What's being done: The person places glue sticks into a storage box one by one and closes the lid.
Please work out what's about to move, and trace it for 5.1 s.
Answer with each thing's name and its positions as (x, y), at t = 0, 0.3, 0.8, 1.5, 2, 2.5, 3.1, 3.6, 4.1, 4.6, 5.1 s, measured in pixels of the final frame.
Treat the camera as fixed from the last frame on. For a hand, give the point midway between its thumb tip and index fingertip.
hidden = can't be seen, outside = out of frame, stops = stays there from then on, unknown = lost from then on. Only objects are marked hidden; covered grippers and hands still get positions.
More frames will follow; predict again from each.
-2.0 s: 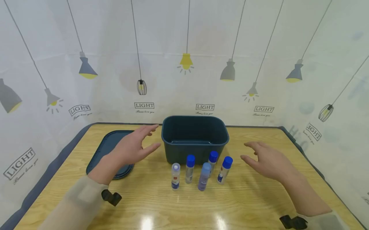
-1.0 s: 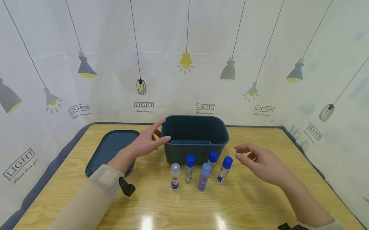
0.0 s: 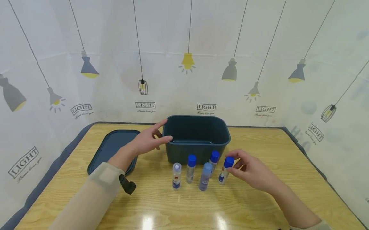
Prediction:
clear glue stick with dark blue cap: (226, 170) (227, 169) (238, 156) (238, 131) (219, 123) (202, 127) (193, 130) (186, 132) (183, 133) stops
right hand: (225, 161) (226, 161) (237, 146) (238, 121) (220, 113) (201, 118) (193, 123) (187, 125) (184, 125) stops

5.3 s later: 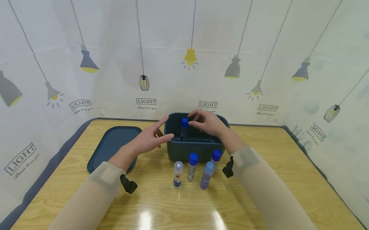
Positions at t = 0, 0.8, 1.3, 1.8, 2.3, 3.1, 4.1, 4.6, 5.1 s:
clear glue stick with dark blue cap: (215, 162) (215, 162) (215, 162) (215, 162) (215, 161) (223, 163) (237, 143) (233, 127) (221, 118)
right hand: (189, 120) (204, 124) (214, 148) (216, 153) (215, 154) (223, 154) (239, 132) (237, 117) (229, 111)

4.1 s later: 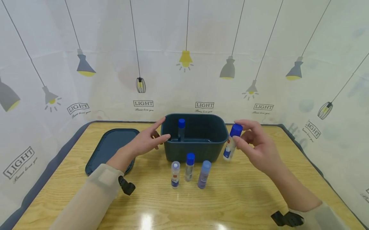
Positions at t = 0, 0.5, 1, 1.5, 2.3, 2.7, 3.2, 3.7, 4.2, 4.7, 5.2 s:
clear glue stick with dark blue cap: (232, 142) (227, 126) (216, 117) (203, 124) (197, 126) (197, 130) (196, 131) (196, 131) stops
right hand: (233, 131) (231, 116) (223, 111) (208, 116) (199, 119) (198, 123) stops

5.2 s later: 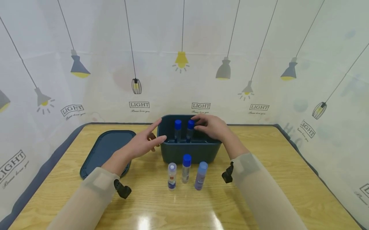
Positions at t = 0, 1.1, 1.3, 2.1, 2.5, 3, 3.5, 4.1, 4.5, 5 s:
purplish glue stick with light blue cap: (201, 176) (201, 176) (201, 176) (201, 176) (201, 176) (205, 175) (219, 156) (218, 123) (211, 124) (204, 127)
right hand: (193, 123) (207, 144) (206, 153) (203, 166) (202, 166) (207, 164) (221, 144) (221, 114) (211, 115) (203, 119)

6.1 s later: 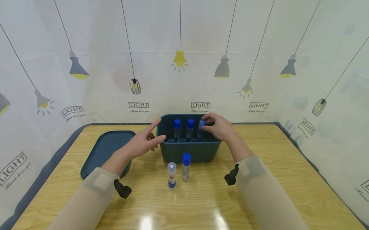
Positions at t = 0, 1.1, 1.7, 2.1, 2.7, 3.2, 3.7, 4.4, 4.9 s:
clear glue stick with dark blue cap: (186, 167) (186, 167) (186, 167) (186, 167) (186, 168) (189, 169) (198, 153) (206, 122) (197, 127)
right hand: (202, 123) (201, 118) (188, 151) (186, 157) (186, 158) (189, 158) (199, 143) (210, 114) (199, 118)

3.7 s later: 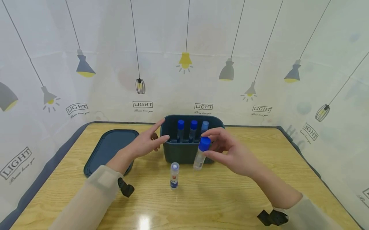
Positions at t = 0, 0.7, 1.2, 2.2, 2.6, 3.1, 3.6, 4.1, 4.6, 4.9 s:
clear glue stick with dark blue cap: (202, 154) (211, 123) (202, 128) (181, 133) (181, 136) stops
right hand: (203, 145) (215, 116) (204, 120) (181, 128) (180, 134) (180, 133) (181, 129) (183, 123) (180, 143) (177, 157)

